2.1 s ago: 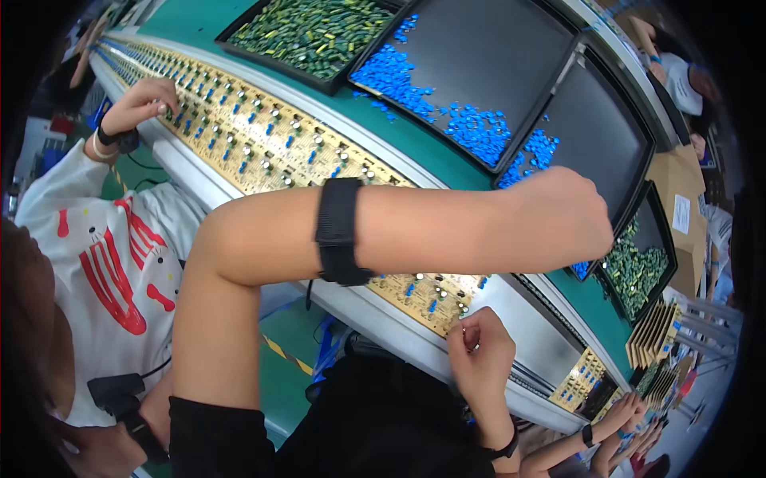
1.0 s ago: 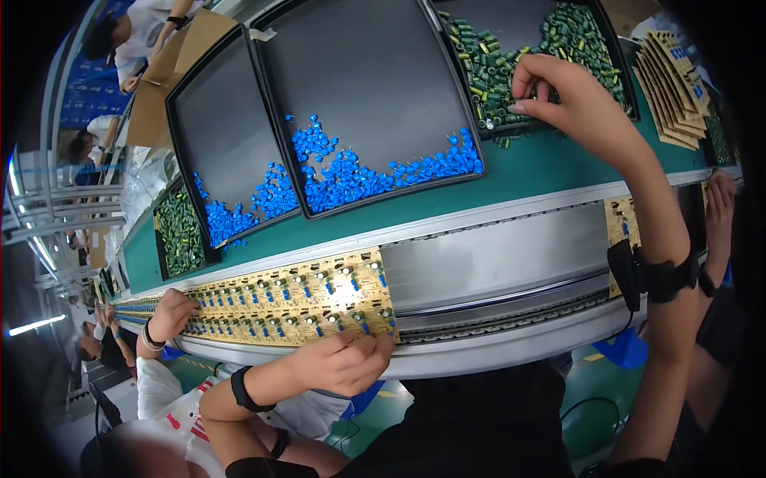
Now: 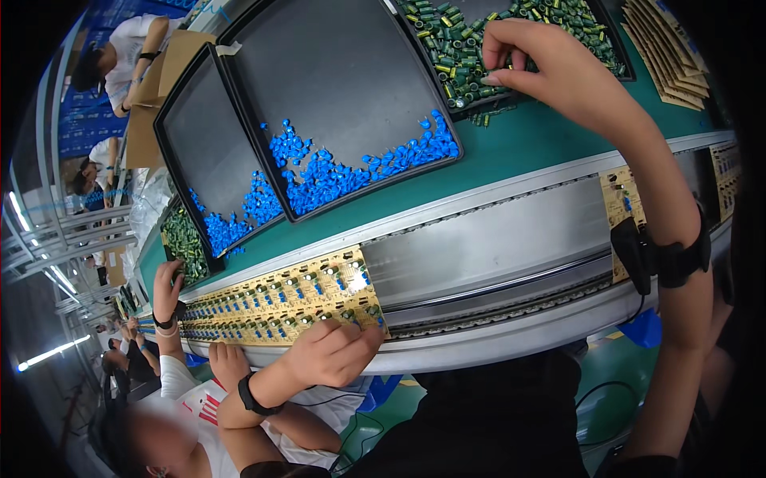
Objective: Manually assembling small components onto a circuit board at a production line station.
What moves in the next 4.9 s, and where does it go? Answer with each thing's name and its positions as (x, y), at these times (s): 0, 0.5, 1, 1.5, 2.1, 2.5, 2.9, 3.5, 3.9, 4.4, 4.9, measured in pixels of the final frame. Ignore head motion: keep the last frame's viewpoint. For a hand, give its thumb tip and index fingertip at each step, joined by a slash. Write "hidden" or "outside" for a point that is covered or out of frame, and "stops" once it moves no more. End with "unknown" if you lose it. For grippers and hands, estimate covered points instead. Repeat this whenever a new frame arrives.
green cylindrical capacitor: (487, 79) (583, 40) (667, 186) (647, 183) (632, 190) (608, 199) stops
green cylindrical capacitor: hidden hidden hidden hidden (593, 82) (605, 141) (608, 198) hidden hidden hidden (583, 216)
green cylindrical capacitor: hidden hidden hidden hidden hidden hidden hidden hidden (566, 52) (574, 92) (637, 183)
left hand: (363, 338)/(377, 330) (366, 350)/(396, 328) (495, 68)/(494, 64) (492, 71)/(500, 58) (563, 100)/(573, 82) (567, 140)/(580, 128) (584, 184)/(584, 179) (577, 190)/(575, 184) (578, 193)/(579, 186) (584, 197)/(580, 193) (516, 70)/(518, 49)
right hand: (497, 79)/(507, 65) (583, 50)/(588, 44) (661, 181)/(650, 165) (641, 186)/(639, 173) (626, 188)/(631, 180) (601, 87)/(604, 64) (546, 67)/(548, 48) (552, 42)/(550, 33) (560, 60)/(555, 47) (565, 97)/(560, 81) (634, 184)/(622, 167)

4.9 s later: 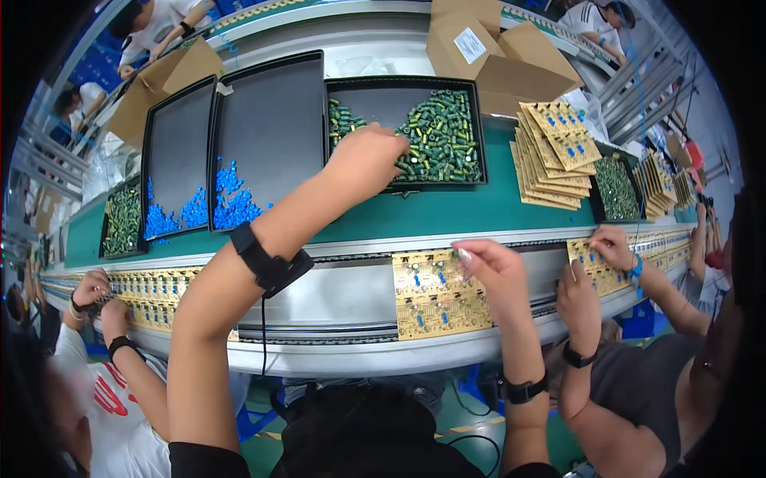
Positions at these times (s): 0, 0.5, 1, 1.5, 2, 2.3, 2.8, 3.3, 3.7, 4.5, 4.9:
green cylindrical capacitor: (457, 252) (455, 296) (436, 299) (430, 301) (414, 308) stops
green cylindrical capacitor: hidden hidden hidden hidden (385, 231) (397, 269) (390, 285) (383, 300) (377, 311) stops
green cylindrical capacitor: hidden hidden hidden hidden hidden hidden hidden (400, 139) (455, 218) (467, 257) (463, 257)
left hand: (393, 170)/(400, 155) (401, 165)/(398, 154) (390, 172)/(394, 169) (374, 188)/(380, 183) (387, 226)/(403, 231) (393, 267)/(402, 256) (396, 301)/(398, 297) (390, 304)/(389, 302) (381, 237)/(393, 226) (387, 166)/(386, 160) (384, 166)/(383, 163)
right hand: (463, 256)/(456, 245) (467, 303)/(462, 290) (454, 307)/(456, 294) (452, 309)/(454, 298) (442, 241)/(444, 222) (414, 170)/(425, 151) (414, 155)/(419, 149) (410, 143)/(414, 139) (457, 221)/(455, 215) (469, 258)/(474, 259) (463, 258)/(476, 262)

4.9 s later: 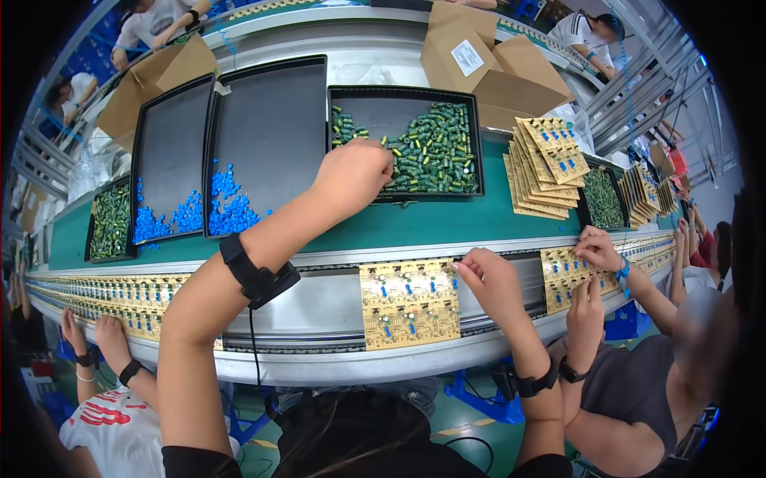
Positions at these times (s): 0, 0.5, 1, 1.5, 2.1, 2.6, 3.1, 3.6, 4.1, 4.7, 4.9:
green cylindrical capacitor: (455, 266) (452, 268) (430, 272) stops
green cylindrical capacitor: hidden hidden (429, 246) (417, 268) (379, 276) (343, 282) stops
green cylindrical capacitor: hidden hidden hidden hidden (427, 161) (465, 266) (448, 306) (438, 309) (430, 312) (384, 318) (367, 319)
green cylindrical capacitor: hidden hidden hidden hidden hidden hidden hidden (394, 208) (395, 234) (345, 259) (346, 307)
left hand: (381, 176)/(380, 174) (392, 177)/(395, 171) (418, 245)/(427, 242) (415, 265)/(411, 260) (413, 272)/(406, 267) (380, 179)/(381, 174) (386, 179)/(389, 172) (389, 213)/(391, 203) (396, 244)/(398, 236) (344, 258)/(348, 255) (338, 305)/(341, 299)
right hand: (457, 268)/(469, 272) (456, 267)/(470, 268) (415, 182)/(429, 164) (419, 167)/(429, 159) (426, 164)/(425, 158) (469, 268)/(457, 258) (451, 310)/(452, 307) (444, 310)/(449, 309) (434, 313)/(446, 310) (383, 320)/(402, 313) (342, 225)/(357, 210)

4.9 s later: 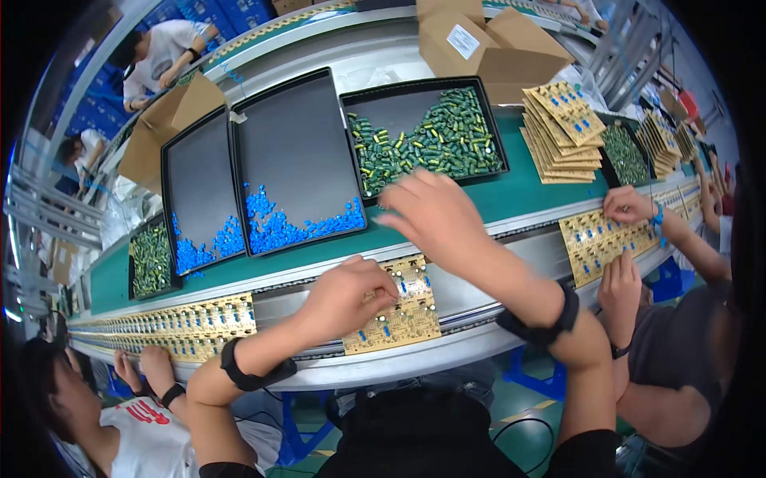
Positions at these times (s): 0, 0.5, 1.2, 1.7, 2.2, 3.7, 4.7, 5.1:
green cylindrical capacitor: (396, 301) hidden hidden (386, 317) stops
blue disc capacitor: hidden hidden hidden (420, 291) (416, 331) hidden hidden hidden
left hand: (389, 301)/(391, 295) (402, 309)/(396, 304) (402, 318)/(392, 311) (328, 248)/(320, 244) (334, 223)/(337, 217) (362, 344)/(377, 330) (359, 347)/(369, 341) (361, 346)/(378, 338)
right hand: (381, 223)/(393, 206) (327, 218)/(320, 212) (307, 196)/(313, 189) (428, 299)/(417, 291) (419, 335)/(420, 330) (445, 165)/(455, 148) (426, 166)/(432, 159) (432, 173)/(437, 166)

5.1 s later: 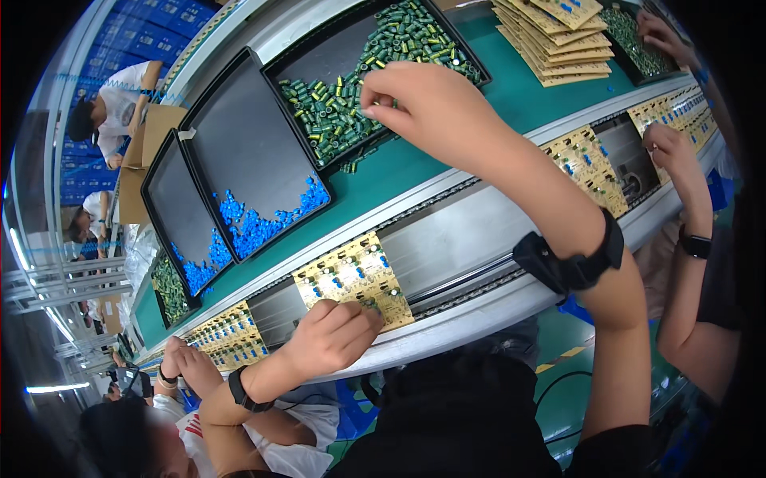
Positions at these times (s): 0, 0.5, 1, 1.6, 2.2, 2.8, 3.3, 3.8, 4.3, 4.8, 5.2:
green cylindrical capacitor: (364, 109) (560, 166) (572, 158) (545, 164) (498, 190) (437, 222) stops
green cylindrical capacitor: hidden hidden hidden hidden (364, 141) hidden hidden hidden (388, 247) stops
green cylindrical capacitor: hidden hidden hidden hidden hidden hidden hidden (388, 96) (437, 133) (492, 212) (483, 249)
left hand: (365, 331)/(380, 320) (350, 165)/(350, 155) (360, 129)/(357, 120) (350, 129)/(357, 121) (381, 141)/(391, 125) (435, 208)/(436, 206) (433, 216)/(429, 213) (427, 216)/(423, 215) (401, 208)/(418, 187) (373, 127)/(366, 117) (368, 116)/(363, 112)
right hand: (380, 116)/(385, 106) (568, 168)/(560, 157) (578, 166)/(573, 151) (557, 161)/(553, 153) (490, 198)/(486, 189) (426, 87)/(422, 73) (410, 84)/(410, 74) (400, 99)/(399, 89) (452, 139)/(443, 124) (509, 214)/(495, 199) (506, 250)/(495, 239)

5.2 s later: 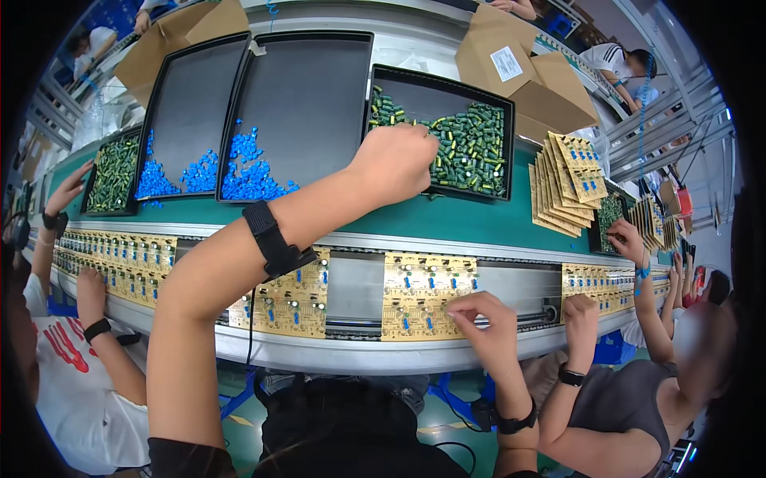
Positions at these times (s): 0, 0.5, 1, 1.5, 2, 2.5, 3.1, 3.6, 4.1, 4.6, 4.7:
green cylindrical capacitor: (448, 307) (436, 310) (410, 311) stops
green cylindrical capacitor: hidden hidden (415, 228) (402, 277) (388, 304) (382, 307) (375, 310) stops
green cylindrical capacitor: hidden hidden hidden hidden hidden hidden (470, 251) (465, 269) (459, 269) (450, 273) (449, 273)
left hand: (418, 164)/(416, 158) (421, 164)/(427, 161) (411, 225)/(422, 225) (397, 273)/(407, 274) (389, 298)/(390, 301) (377, 318)/(382, 312) (390, 177)/(400, 173) (394, 166)/(398, 168) (406, 179)/(411, 170) (424, 212)/(424, 211) (429, 215)/(434, 218)
right hand: (455, 316)/(452, 305) (442, 316)/(442, 306) (438, 296)/(437, 280) (442, 173)/(451, 159) (448, 165)/(450, 155) (449, 165)/(449, 154) (475, 253)/(467, 244) (468, 271)/(466, 265) (462, 273)/(463, 267) (451, 275)/(460, 268) (448, 275)/(458, 268)

